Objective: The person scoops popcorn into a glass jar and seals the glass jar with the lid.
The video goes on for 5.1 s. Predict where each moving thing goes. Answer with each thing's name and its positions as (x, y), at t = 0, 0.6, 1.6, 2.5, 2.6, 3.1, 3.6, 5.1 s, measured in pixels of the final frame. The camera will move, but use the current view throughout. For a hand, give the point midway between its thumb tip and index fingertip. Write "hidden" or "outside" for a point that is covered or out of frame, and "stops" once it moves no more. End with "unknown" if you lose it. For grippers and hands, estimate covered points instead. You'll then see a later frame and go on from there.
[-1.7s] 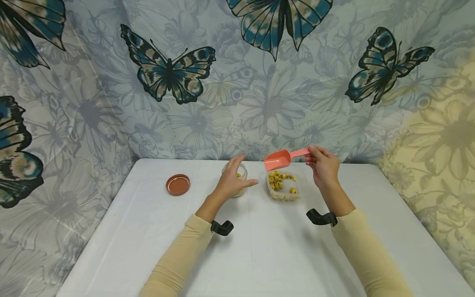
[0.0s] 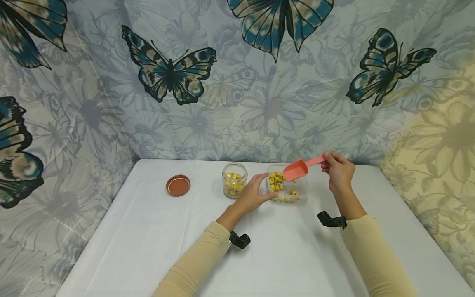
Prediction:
pink plastic scoop: (300, 168) (301, 173) (299, 182) (290, 186) (290, 186) (291, 184) (295, 181) (298, 181)
right hand: (331, 152) (329, 154) (317, 162) (318, 178) (319, 178) (320, 177) (323, 177) (327, 176)

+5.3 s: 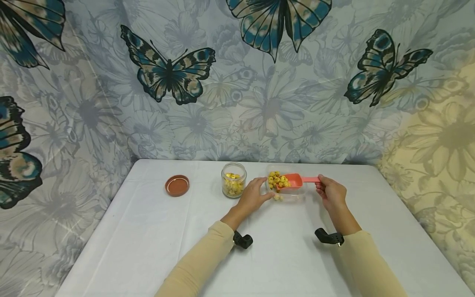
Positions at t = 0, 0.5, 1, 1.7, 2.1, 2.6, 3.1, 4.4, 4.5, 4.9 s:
pink plastic scoop: (296, 180) (298, 178) (297, 176) (292, 171) (285, 168) (275, 164) (265, 163) (259, 162) (257, 162) (254, 159)
left hand: (278, 185) (276, 183) (276, 180) (277, 174) (273, 171) (259, 169) (248, 168) (239, 175) stops
right hand: (327, 175) (330, 173) (329, 170) (323, 165) (317, 161) (305, 157) (296, 156) (289, 151) (287, 149) (279, 142)

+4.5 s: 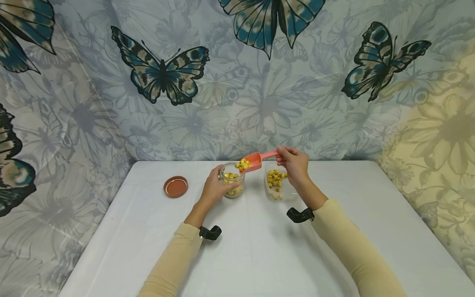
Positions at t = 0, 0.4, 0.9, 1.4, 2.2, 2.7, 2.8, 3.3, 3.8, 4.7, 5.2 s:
pink plastic scoop: (255, 161) (251, 158) (248, 159) (250, 160) (258, 160) (263, 163) (265, 164) (271, 167) (279, 171) (288, 184) (285, 188)
right hand: (285, 147) (276, 140) (275, 140) (278, 141) (293, 143) (302, 146) (304, 147) (310, 151) (317, 156) (321, 168) (319, 173)

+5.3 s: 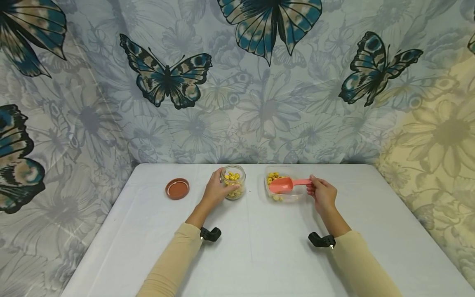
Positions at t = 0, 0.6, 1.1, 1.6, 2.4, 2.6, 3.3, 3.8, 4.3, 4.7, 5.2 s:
right hand: (318, 176) (321, 179) (329, 177) (324, 168) (291, 165) (284, 166) (261, 171) (250, 175) (242, 178) stops

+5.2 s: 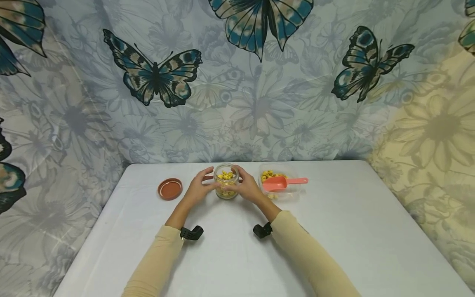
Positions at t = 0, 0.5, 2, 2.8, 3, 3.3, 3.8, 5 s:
round brown jar lid: (170, 189) (170, 189) (172, 188) (181, 181) (184, 180) (189, 178) (197, 178) (203, 175)
left hand: (223, 175) (208, 173) (175, 189) (186, 182) (189, 181) (194, 179) (203, 178) (209, 175)

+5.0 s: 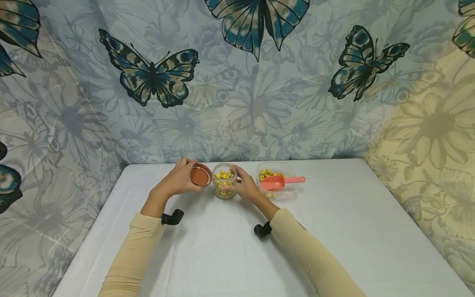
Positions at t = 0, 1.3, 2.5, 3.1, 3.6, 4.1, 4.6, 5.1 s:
round brown jar lid: (200, 175) (221, 166) (226, 169) stops
left hand: (207, 175) (230, 164) (234, 170) stops

